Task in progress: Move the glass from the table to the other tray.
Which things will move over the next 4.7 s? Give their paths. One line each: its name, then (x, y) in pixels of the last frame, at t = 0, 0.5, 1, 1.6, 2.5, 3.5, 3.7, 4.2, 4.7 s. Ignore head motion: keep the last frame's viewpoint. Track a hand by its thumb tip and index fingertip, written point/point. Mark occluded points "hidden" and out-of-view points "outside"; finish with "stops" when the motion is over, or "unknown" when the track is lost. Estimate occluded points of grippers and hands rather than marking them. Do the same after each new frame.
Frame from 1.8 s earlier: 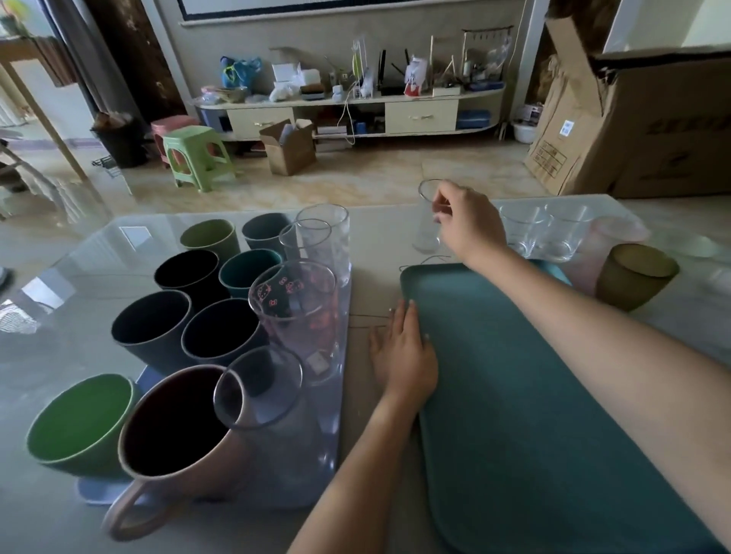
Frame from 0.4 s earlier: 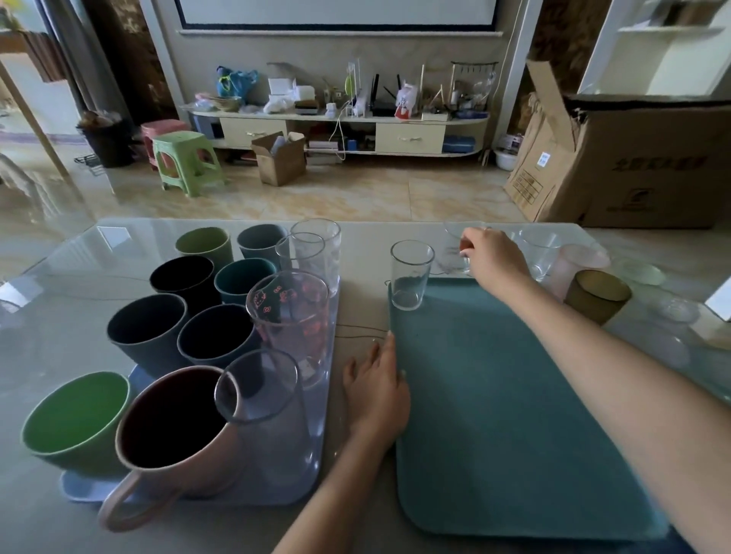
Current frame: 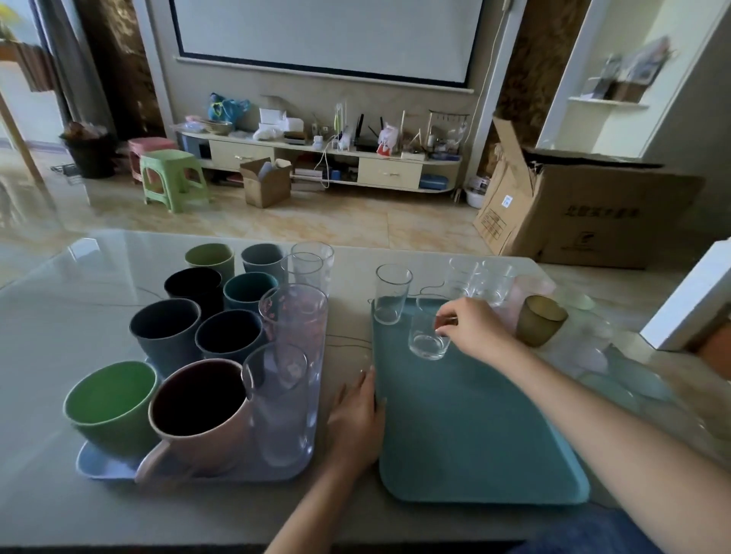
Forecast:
short clear glass: (429, 328) (394, 332) stops
short clear glass: (464, 276) (464, 276) (464, 276) (450, 275) (393, 373) (401, 372) stops
short clear glass: (496, 282) (496, 282) (496, 282) (496, 282) (496, 282) (487, 279) (482, 277) (477, 383) (399, 435)
left hand: (380, 391)/(372, 358) (370, 387)/(371, 354) (373, 376)/(365, 336) (372, 379)/(370, 337) (370, 398)/(362, 365) (367, 353)/(368, 343) (367, 354)/(368, 345) (364, 377)/(361, 367) (367, 403)/(365, 399)
right hand: (438, 329)/(436, 329) (403, 341)/(398, 338) (465, 265)/(454, 256) (464, 265)/(461, 270) (419, 373)/(412, 376) (493, 270)/(496, 272) (496, 270)/(493, 271) (489, 381)/(491, 385) (420, 444)/(417, 446)

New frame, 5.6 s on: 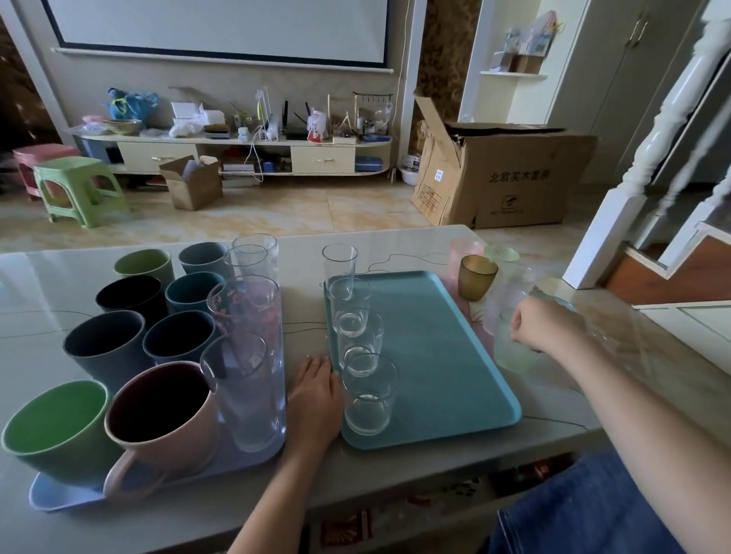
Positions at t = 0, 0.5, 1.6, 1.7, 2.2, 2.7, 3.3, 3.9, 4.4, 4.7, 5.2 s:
pale green textured glass: (516, 346) (395, 255) (386, 265) stops
frosted white textured glass: (500, 313) (500, 313) (500, 313) (497, 310) (460, 282) (394, 298) (400, 296) stops
blue textured glass: (520, 305) (520, 305) (520, 305) (520, 305) (520, 305) (520, 305) (520, 305) (533, 327) (443, 322) (414, 337) (417, 336)
left hand: (334, 371)/(328, 368) (326, 344)/(324, 330) (329, 346)/(325, 334) (329, 345)/(326, 334) (328, 346)/(325, 338) (327, 347)/(329, 347) (328, 344)/(328, 341) (328, 346)/(329, 350) (328, 347)/(329, 346) (329, 346)/(328, 344) (327, 346)/(325, 342)
right hand: (528, 331)/(517, 331) (412, 257)/(403, 257) (486, 276)/(496, 268) (491, 293)/(509, 288) (469, 278)/(468, 283) (405, 310)/(404, 307) (490, 288)/(489, 275) (537, 307)/(535, 306) (444, 314)/(444, 305) (421, 345)/(416, 333) (512, 326)/(521, 312)

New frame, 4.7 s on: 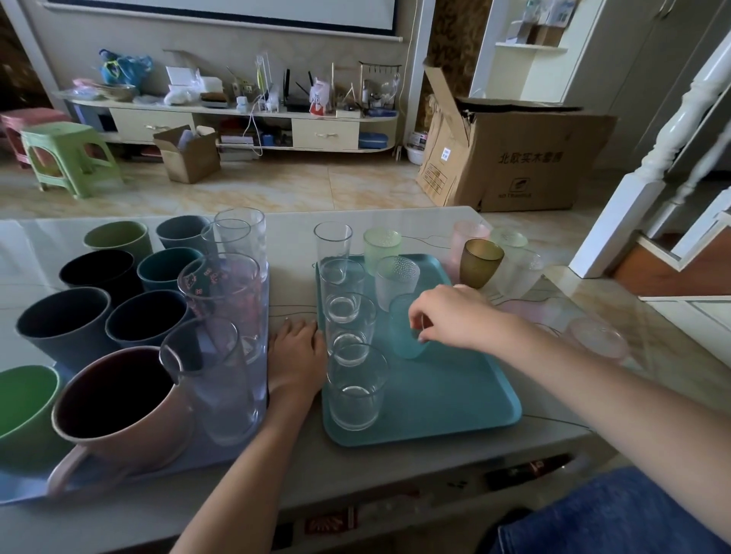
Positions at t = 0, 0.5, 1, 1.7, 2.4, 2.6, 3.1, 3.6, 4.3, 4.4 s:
pink textured glass: (596, 340) (596, 340) (556, 348) (429, 382) stops
amber glass: (480, 262) (480, 262) (480, 262) (480, 262) (480, 262) (476, 262) (464, 250) (426, 248) stops
left hand: (317, 333)/(317, 329) (315, 332)/(313, 327) (315, 335)/(314, 334) (313, 334)/(314, 340) (315, 334)/(316, 342) (314, 333)/(317, 344) (315, 333)/(316, 336) (316, 334)/(313, 321) (316, 332)/(318, 330) (315, 333)/(318, 332)
right hand: (416, 335)/(411, 322) (518, 318)/(528, 303) (563, 348)/(562, 347) (453, 402)/(443, 395) (496, 283)/(489, 253) (470, 262)/(470, 237) (467, 260)/(472, 252) (441, 255)/(437, 255) (487, 252)/(503, 247) (491, 268)/(509, 262)

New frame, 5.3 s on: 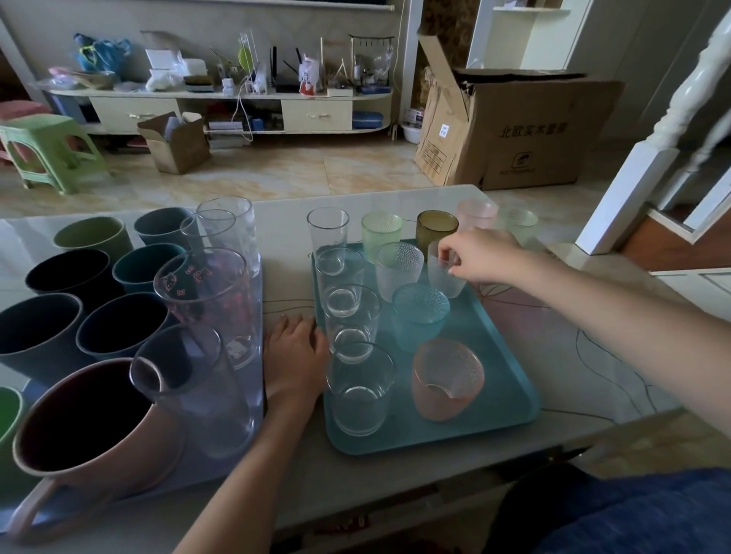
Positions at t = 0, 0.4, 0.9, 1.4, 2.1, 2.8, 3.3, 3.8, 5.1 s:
pink textured glass: (475, 216) (471, 218) (468, 219) (478, 183) (477, 299) (490, 306) stops
pale green textured glass: (517, 225) (517, 225) (517, 225) (517, 225) (517, 225) (517, 225) (507, 231) (555, 268) (520, 365)
teal plastic tray: (412, 336) (412, 336) (412, 336) (412, 336) (412, 336) (412, 336) (412, 336) (412, 336) (431, 319)
left hand: (314, 330)/(317, 326) (315, 330)/(313, 317) (315, 331)/(314, 317) (317, 331)/(318, 324) (313, 332)/(315, 331) (315, 331)/(314, 329) (314, 332)/(315, 328) (317, 332)/(316, 338) (330, 333)/(338, 306)
right hand: (452, 260)/(443, 260) (454, 218)/(460, 227) (482, 225)/(476, 215) (495, 183)/(492, 179) (493, 296)/(484, 292) (557, 240)/(525, 227) (514, 240)/(511, 233) (566, 267)/(566, 267) (531, 366)/(523, 375)

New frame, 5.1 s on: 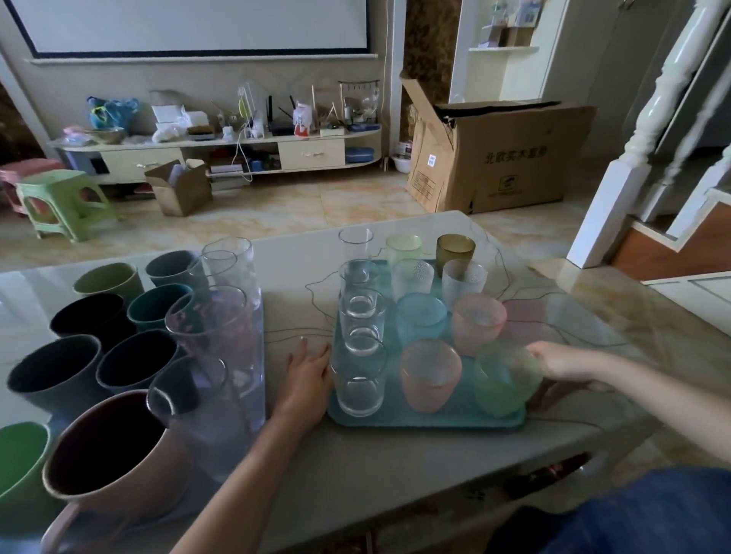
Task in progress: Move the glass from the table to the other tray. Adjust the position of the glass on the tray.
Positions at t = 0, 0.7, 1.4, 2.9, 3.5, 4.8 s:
tall clear glass: (356, 254) (356, 254) (377, 248) (386, 247) stops
short clear glass: (360, 378) (360, 378) (360, 378) (360, 378) (360, 378) (374, 353)
pink textured glass: (431, 375) (431, 375) (431, 375) (431, 375) (431, 375) (428, 353)
pale green textured glass: (506, 379) (506, 379) (506, 379) (506, 379) (506, 379) (483, 352)
left hand: (327, 358)/(334, 332) (319, 248)/(333, 249) (351, 239)/(378, 242) (366, 227)/(400, 248) (316, 269)/(342, 272) (344, 305)/(371, 301)
right hand: (518, 377)/(511, 387) (531, 248)/(509, 254) (497, 236)/(471, 238) (479, 222)/(441, 247) (530, 255)/(506, 276) (409, 365)/(503, 359)

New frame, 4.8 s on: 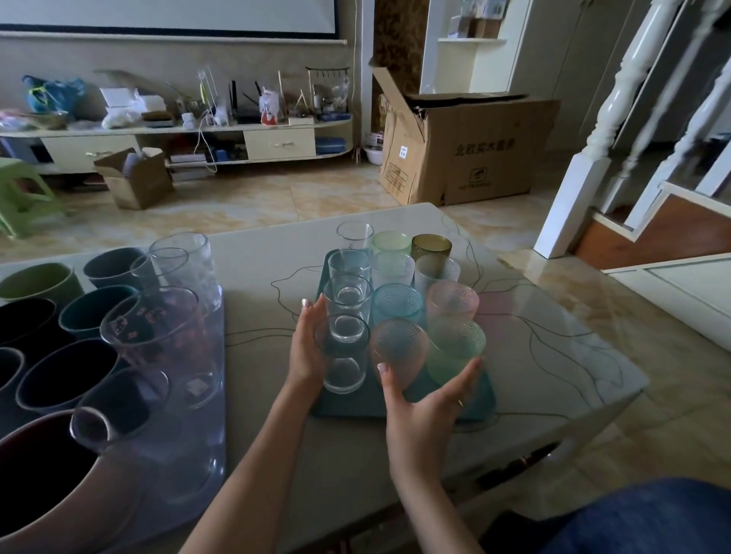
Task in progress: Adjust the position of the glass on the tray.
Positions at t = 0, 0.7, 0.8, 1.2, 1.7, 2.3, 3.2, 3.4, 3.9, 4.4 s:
pale green textured glass: (455, 348) (464, 344) (463, 345) (458, 349) (452, 355) (453, 361) stops
left hand: (311, 304)/(340, 299) (354, 377)/(317, 322) (357, 381)/(326, 328) (355, 385)/(333, 350) (353, 387)/(328, 353) (353, 387)/(328, 354) (340, 387)/(321, 343) (339, 384)/(322, 342) (356, 384)/(328, 344) (359, 385)/(329, 348)
right hand: (379, 366)/(474, 356) (389, 379)/(397, 333) (394, 374)/(395, 337) (409, 388)/(407, 378) (465, 358)/(451, 344) (460, 366)/(451, 360) (432, 321)/(432, 328) (379, 282)/(368, 283) (359, 310)/(351, 308) (377, 296)/(352, 285)

